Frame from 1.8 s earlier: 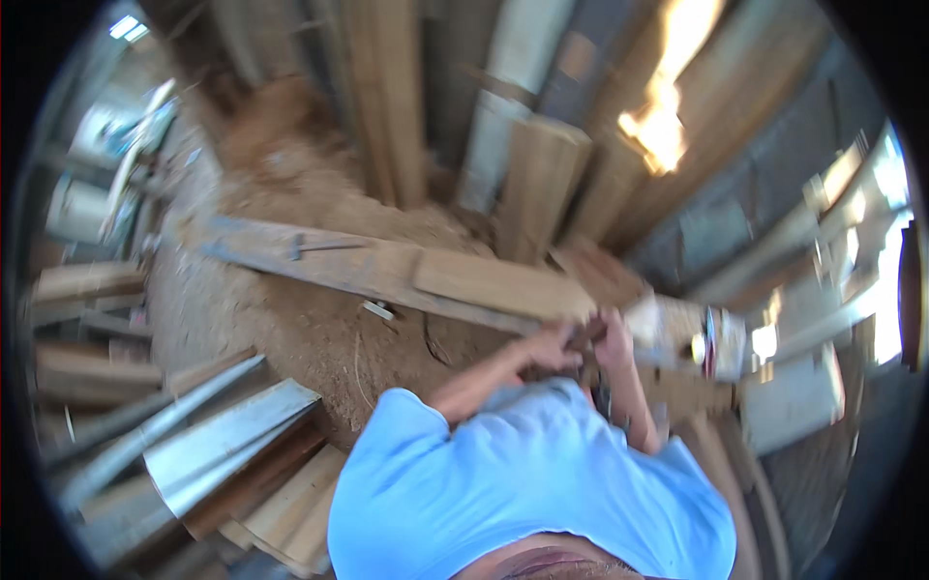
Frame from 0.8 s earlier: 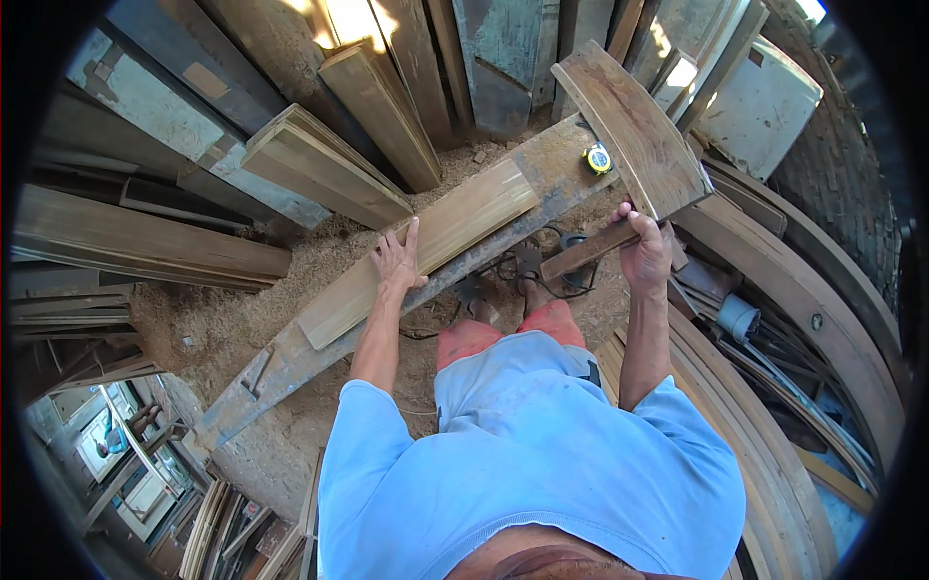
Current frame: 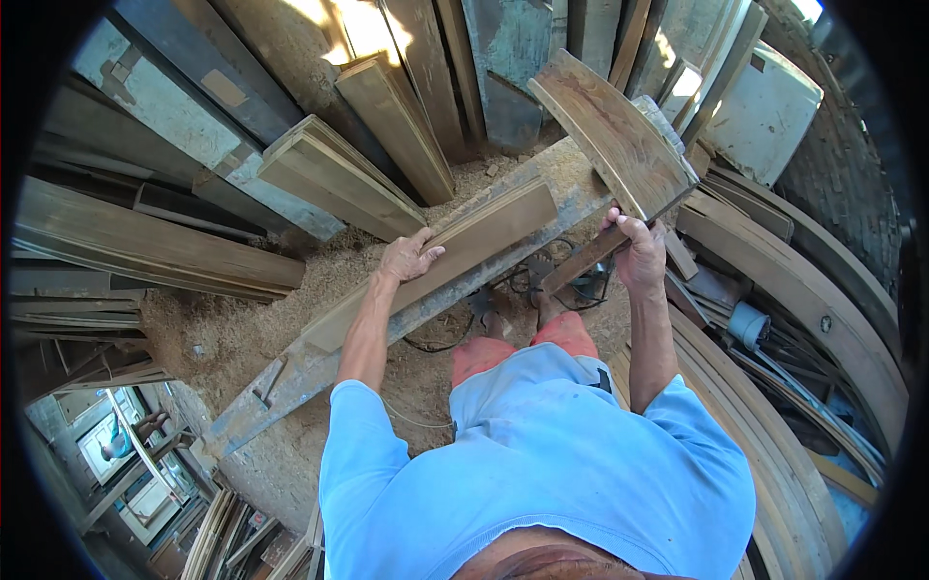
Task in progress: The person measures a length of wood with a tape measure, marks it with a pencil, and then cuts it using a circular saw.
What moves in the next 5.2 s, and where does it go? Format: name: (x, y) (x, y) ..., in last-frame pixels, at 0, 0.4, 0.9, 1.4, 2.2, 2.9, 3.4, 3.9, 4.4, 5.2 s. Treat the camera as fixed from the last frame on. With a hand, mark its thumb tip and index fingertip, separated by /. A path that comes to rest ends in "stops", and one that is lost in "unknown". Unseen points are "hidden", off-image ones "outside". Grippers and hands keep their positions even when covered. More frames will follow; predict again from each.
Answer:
wooden T-square saw guide: (613, 138) (600, 143) (570, 140) (529, 157) (470, 182) (470, 184) (471, 183) (469, 182) (471, 181) (475, 188)
left hand: (442, 250)/(432, 234) (456, 267)/(438, 227) (456, 298)/(447, 238) (454, 282)/(443, 229) (466, 300)/(471, 250) (469, 293)/(484, 259) (470, 293)/(486, 259) (469, 293)/(479, 248) (468, 289)/(463, 234) (464, 286)/(461, 232)
right hand: (622, 219)/(622, 196) (611, 221)/(610, 199) (600, 216)/(599, 194) (553, 254)/(550, 234) (491, 257)/(489, 262) (497, 255)/(497, 254) (497, 256)/(498, 254) (497, 254)/(502, 255) (499, 255)/(499, 262) (530, 257)/(531, 271)

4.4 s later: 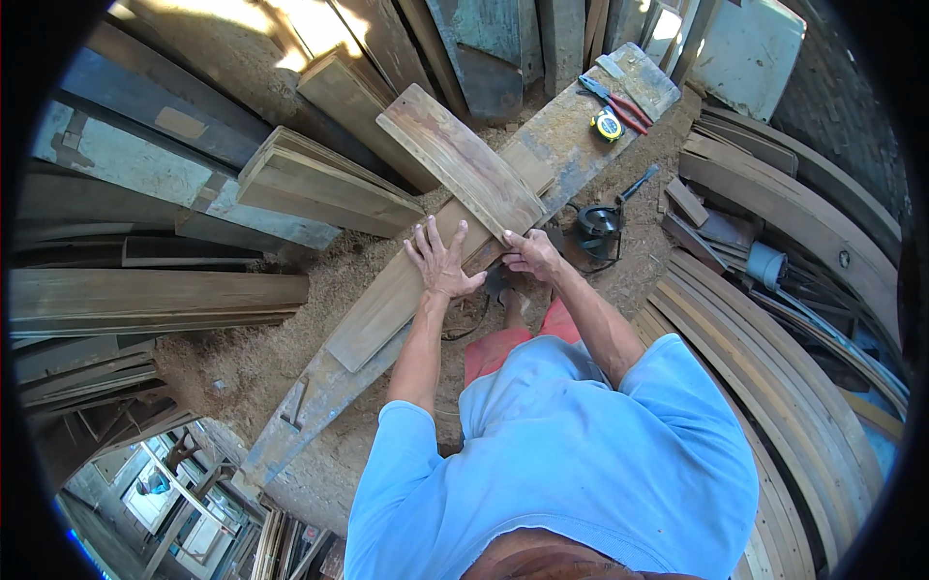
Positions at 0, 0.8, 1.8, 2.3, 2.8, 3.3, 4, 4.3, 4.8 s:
teal circular saw: (598, 229) (598, 229) (598, 229) (614, 243) (632, 259) (637, 263) (656, 247) (671, 277) (630, 270)
left hand: (479, 276)/(463, 219) (474, 273)/(461, 218) (473, 292)/(457, 233) (476, 295)/(455, 236) (469, 293)/(456, 235) (470, 274)/(457, 219) (471, 277)/(457, 222) stops
right hand: (505, 234)/(506, 241) (539, 230)/(541, 245) (564, 265)/(566, 258) (583, 263)/(582, 255) (632, 267)/(632, 260) (636, 266)/(639, 263) (701, 310)/(688, 263) (731, 359)/(716, 302) (632, 299)/(632, 285)

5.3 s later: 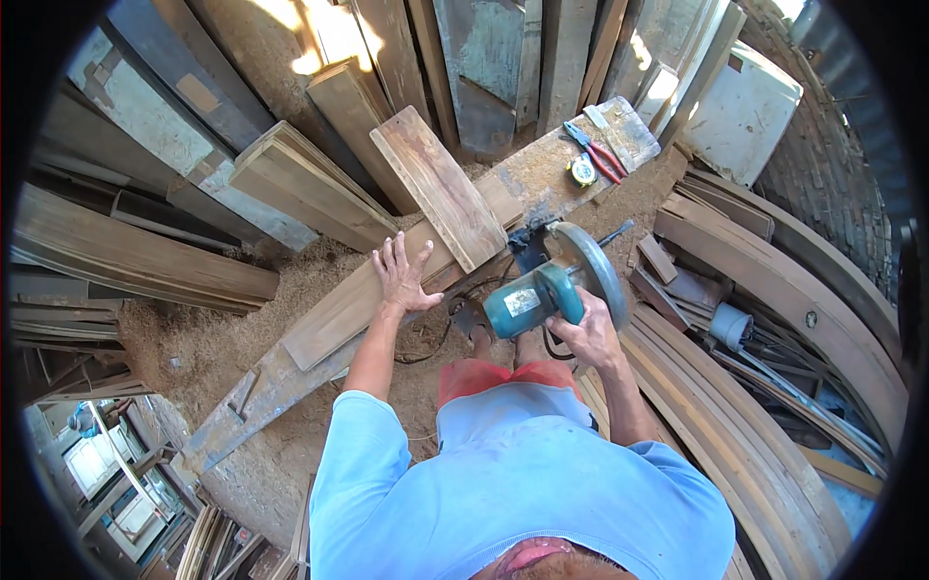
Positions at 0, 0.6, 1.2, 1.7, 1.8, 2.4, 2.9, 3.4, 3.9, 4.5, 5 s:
teal circular saw: (555, 286) (524, 270) (509, 271) (489, 271) (486, 270) (480, 262) (476, 253) (496, 267) (569, 283) (536, 267) (488, 266)
right hand: (552, 323)/(556, 306) (525, 300)/(529, 276) (516, 295)/(519, 281) (499, 301)/(497, 283) (497, 300)/(493, 281) (488, 293)/(484, 272) (481, 282)/(478, 264) (506, 295)/(506, 272) (575, 316)/(575, 298) (544, 305)/(545, 285) (504, 298)/(504, 284)

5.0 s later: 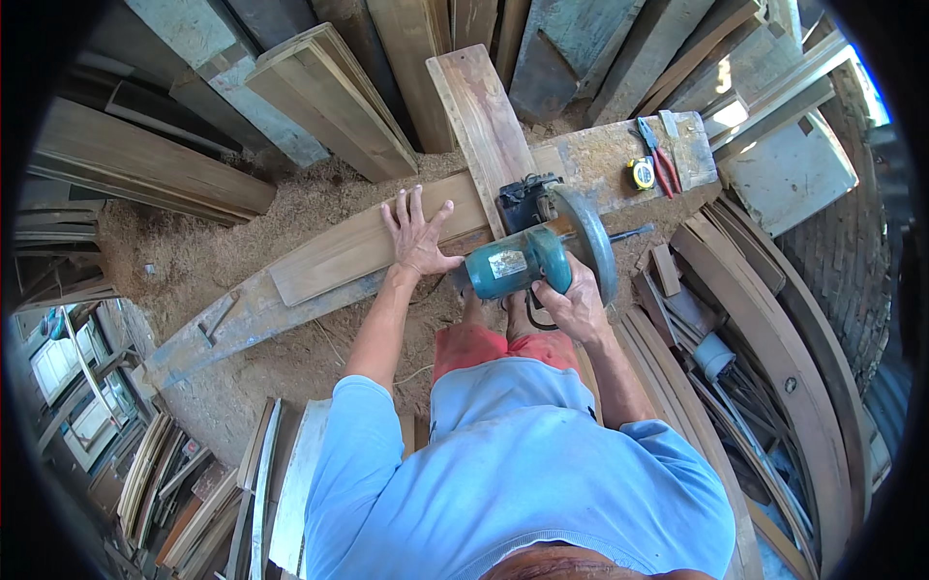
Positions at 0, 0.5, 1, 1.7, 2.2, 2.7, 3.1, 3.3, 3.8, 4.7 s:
teal circular saw: (536, 249) (521, 228) (512, 209) (500, 188) (499, 176) (500, 152) (590, 210) (643, 293) (616, 306) (599, 294)
left hand: (455, 262)/(450, 205) (455, 260)/(450, 204) (455, 263)/(451, 204) (458, 262)/(449, 203) (457, 261)/(446, 201) (451, 265)/(441, 204) (450, 257)/(444, 201) (446, 256)/(443, 199) (434, 258)/(433, 200) (435, 272)/(434, 206)
right hand: (538, 286)/(541, 270) (524, 268)/(519, 243) (515, 244)/(511, 222) (506, 214)/(504, 198) (499, 202)/(501, 190) (481, 174)/(483, 158) (562, 232)/(565, 201) (624, 312)/(630, 282) (603, 307)/(607, 305) (564, 283)/(566, 278)

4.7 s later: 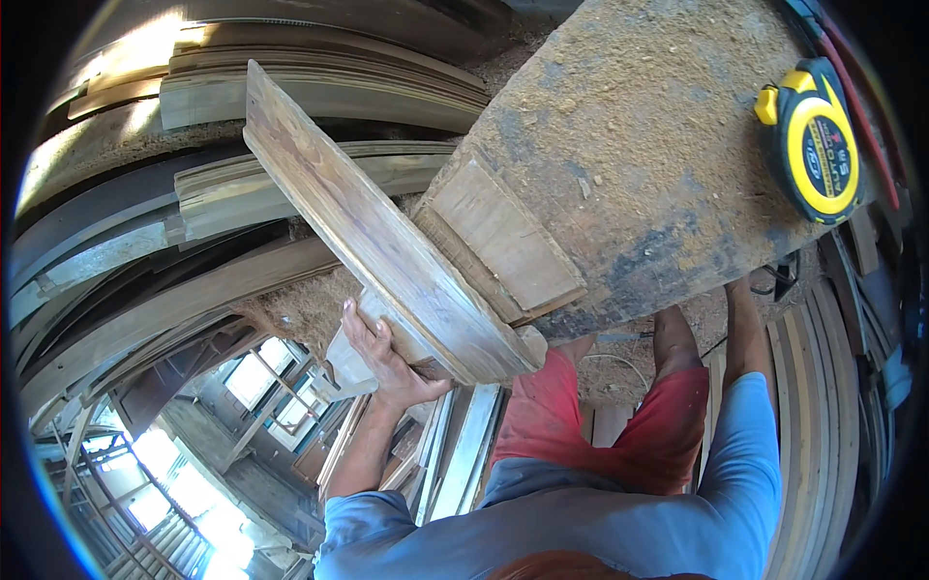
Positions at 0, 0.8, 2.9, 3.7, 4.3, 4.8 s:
long light wooden plank: (392, 312) (392, 312) (392, 312) (409, 280) (422, 286) (419, 286)
teal circular saw: (777, 275) (747, 231) stops
yellow tape measure: (813, 145) (813, 145) (813, 145) (813, 145) (813, 145) (777, 108)
small wood offcut: (505, 239) (487, 224) (293, 412) hidden hidden hidden
left hand: (453, 365)/(383, 319) (461, 340)/(412, 277) (445, 358)/(455, 347) (501, 349)/(517, 353) (464, 357)/(422, 328) (458, 325)/(389, 252)
right hand: (730, 252)/(733, 244) (536, 220)/(589, 159) (321, 403)/(312, 374) (492, 320)/(499, 272) (801, 184)/(835, 108) (754, 135)/(770, 40)

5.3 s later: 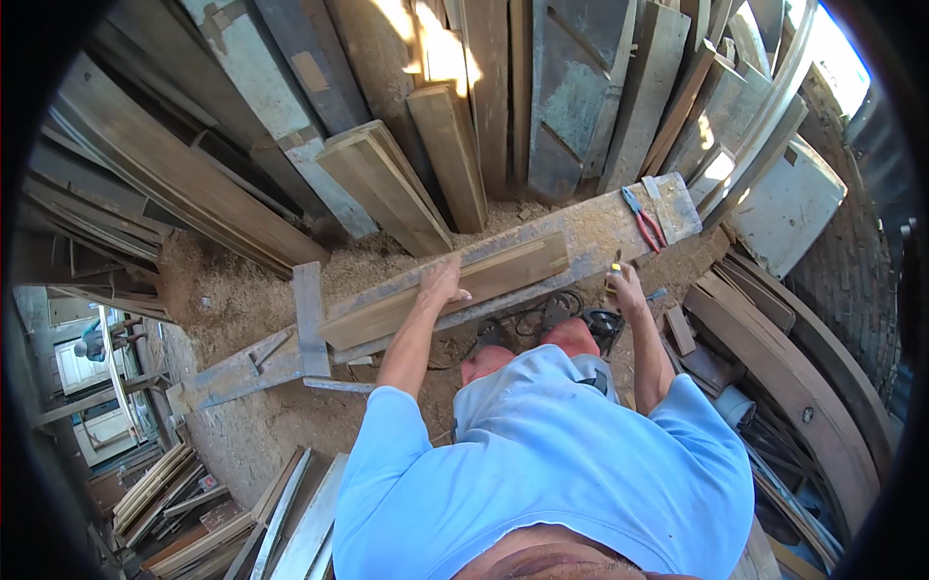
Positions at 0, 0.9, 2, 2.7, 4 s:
long light wooden plank: (450, 291) (418, 292) (459, 295) stops
yellow tape measure: (615, 271) (564, 308) (493, 340) (532, 272) (585, 233)
left hand: (467, 302)/(452, 269) (382, 302)/(379, 297) (494, 336)/(498, 339) (356, 321)/(354, 324) (330, 334)/(330, 335)
right hand: (606, 273)/(611, 263) (564, 294)/(562, 281) (494, 341)/(496, 302) (540, 283)/(525, 262) (586, 256)/(576, 234)

